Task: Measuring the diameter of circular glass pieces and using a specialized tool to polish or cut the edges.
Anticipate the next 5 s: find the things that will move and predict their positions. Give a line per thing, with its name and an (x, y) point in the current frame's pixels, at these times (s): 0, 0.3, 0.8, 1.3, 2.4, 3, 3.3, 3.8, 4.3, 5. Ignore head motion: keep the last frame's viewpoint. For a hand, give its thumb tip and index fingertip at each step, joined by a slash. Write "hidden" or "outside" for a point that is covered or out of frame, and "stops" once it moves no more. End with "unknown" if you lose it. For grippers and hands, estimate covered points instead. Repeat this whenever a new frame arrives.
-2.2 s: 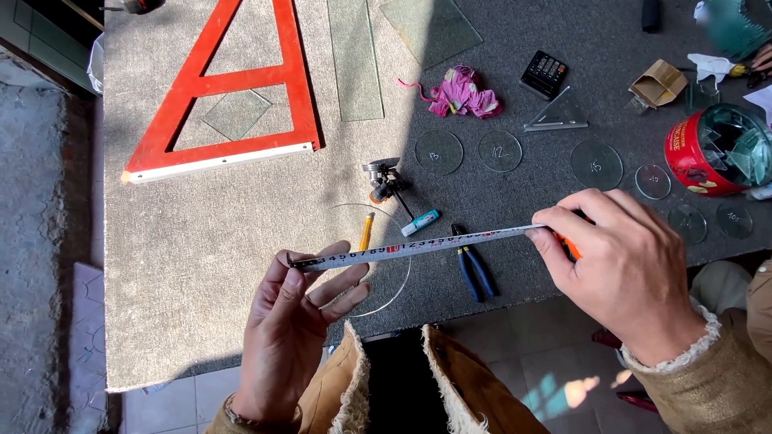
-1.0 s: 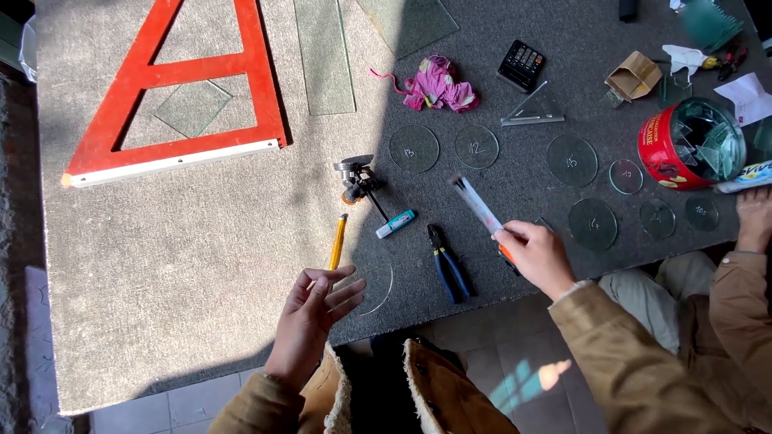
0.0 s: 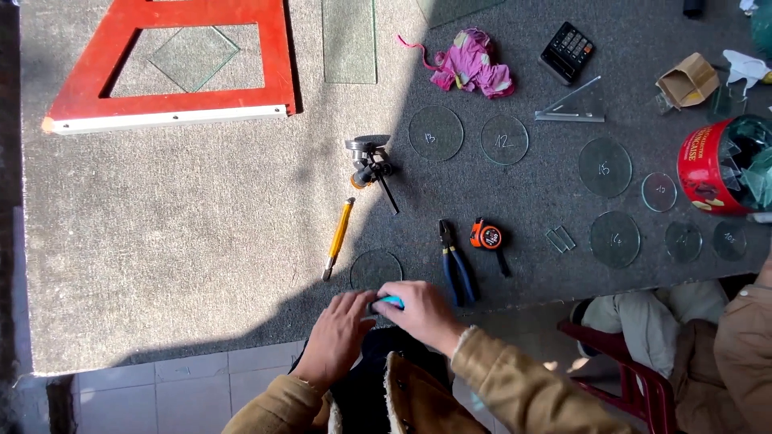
orange and black tape measure: (487, 236) (487, 236) (487, 236) (487, 236) (487, 236) (487, 236) (487, 236) (483, 229) (419, 332) (474, 338)
turquoise correction pen: (391, 303) (425, 287) (379, 276) (375, 271) (392, 270) (390, 276) (417, 257) (416, 225) stops
small white pen cap: (347, 247) (320, 261) (273, 285) stops
left hand: (373, 321)/(367, 296) (350, 340)/(347, 347) (317, 311)/(319, 288) (341, 336)/(357, 299) (338, 335)/(358, 298) (335, 333)/(358, 298) (336, 333)/(358, 298) (340, 327)/(359, 300) (413, 324)/(410, 323) (379, 307)/(355, 251)
right hand: (375, 301)/(383, 298) (413, 291)/(409, 299) (366, 274)/(374, 273) (365, 272)/(371, 271) (380, 267)/(386, 268) (376, 274)/(383, 277) (403, 252)/(408, 265) (464, 231)/(487, 209) (406, 344)/(408, 279) (466, 321)/(461, 333)

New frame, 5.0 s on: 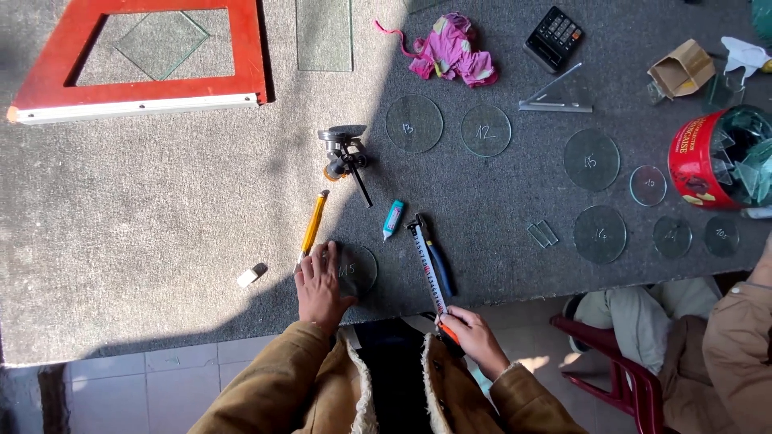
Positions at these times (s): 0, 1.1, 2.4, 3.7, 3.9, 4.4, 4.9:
orange and black tape measure: (450, 333) (553, 258) (634, 251) (673, 271) (652, 256) (616, 244) (571, 271)
glass disc marked 11.5: (351, 271) (375, 261) (388, 251) (385, 253) (387, 252) (375, 261) (375, 264)
left hand: (357, 301)/(332, 243) (360, 288)/(356, 249) (308, 260)/(346, 230) (290, 272)/(333, 235) (315, 254)/(351, 230) (357, 244)/(366, 244) (333, 162)/(358, 158)
right hand: (441, 315)/(436, 328) (522, 254)/(515, 252) (588, 228)/(583, 225) (632, 216)/(621, 235) (616, 219)/(608, 228) (584, 232)/(576, 243) (556, 255)/(547, 270)

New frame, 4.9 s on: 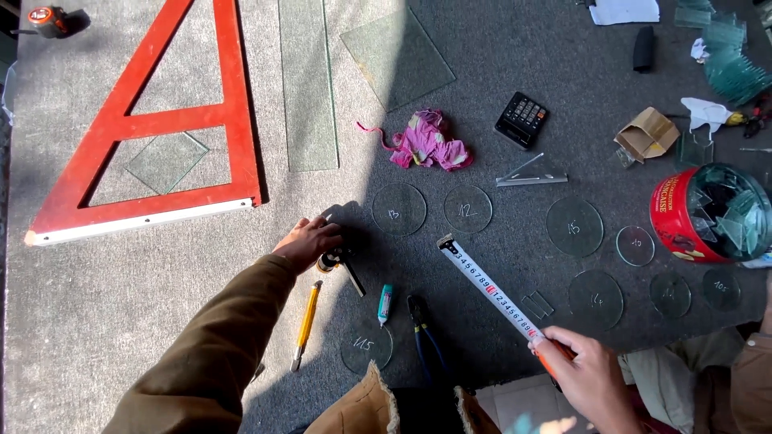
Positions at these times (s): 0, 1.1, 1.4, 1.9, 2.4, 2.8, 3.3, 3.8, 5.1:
orange and black tape measure: (552, 358) (458, 411) outside outside outside outside outside stops
circular glass cutter: (329, 250) (345, 428) outside outside outside outside outside outside outside
left hand: (321, 248)/(345, 242) (341, 358)/(368, 408) outside/(370, 414) outside outside outside outside outside outside
right hand: (536, 341)/(531, 354) (463, 354)/(444, 372) (561, 391)/(530, 401) outside outside outside (663, 433)/outside (670, 433)/outside outside

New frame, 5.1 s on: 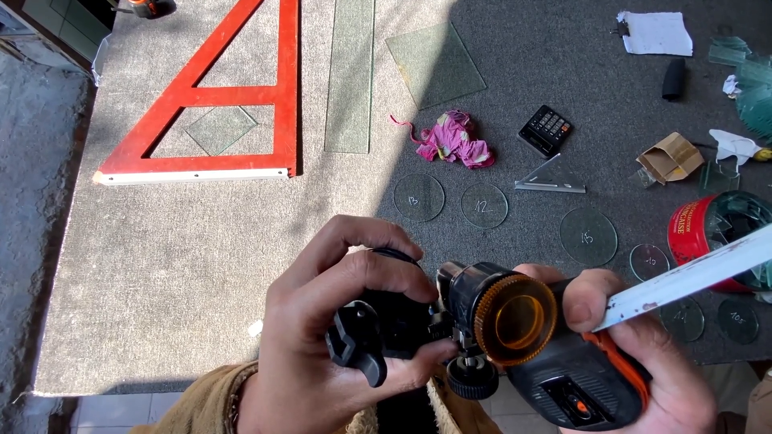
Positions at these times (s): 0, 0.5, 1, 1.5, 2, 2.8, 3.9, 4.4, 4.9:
orange and black tape measure: (577, 379) (573, 374) (560, 355) (543, 357) (546, 364) (550, 364) (552, 365) (553, 372) (554, 377)
circular glass cutter: (442, 322) (442, 318) (435, 312) (424, 319) (421, 320) (424, 317) (427, 315) (426, 319) (425, 325)
left hand: (458, 344)/(428, 302) (460, 339)/(429, 300) (454, 332)/(424, 294) (432, 340)/(406, 317) (426, 340)/(400, 321) (433, 336)/(405, 315) (438, 335)/(413, 315) (438, 340)/(413, 319) (437, 347)/(412, 325)
right hand: (616, 314)/(585, 324) (613, 310)/(579, 323) (585, 300)/(562, 315) (569, 298)/(548, 312) (570, 303)/(548, 318) (577, 301)/(551, 310) (574, 301)/(554, 318) (581, 307)/(557, 324) (585, 313)/(557, 324)

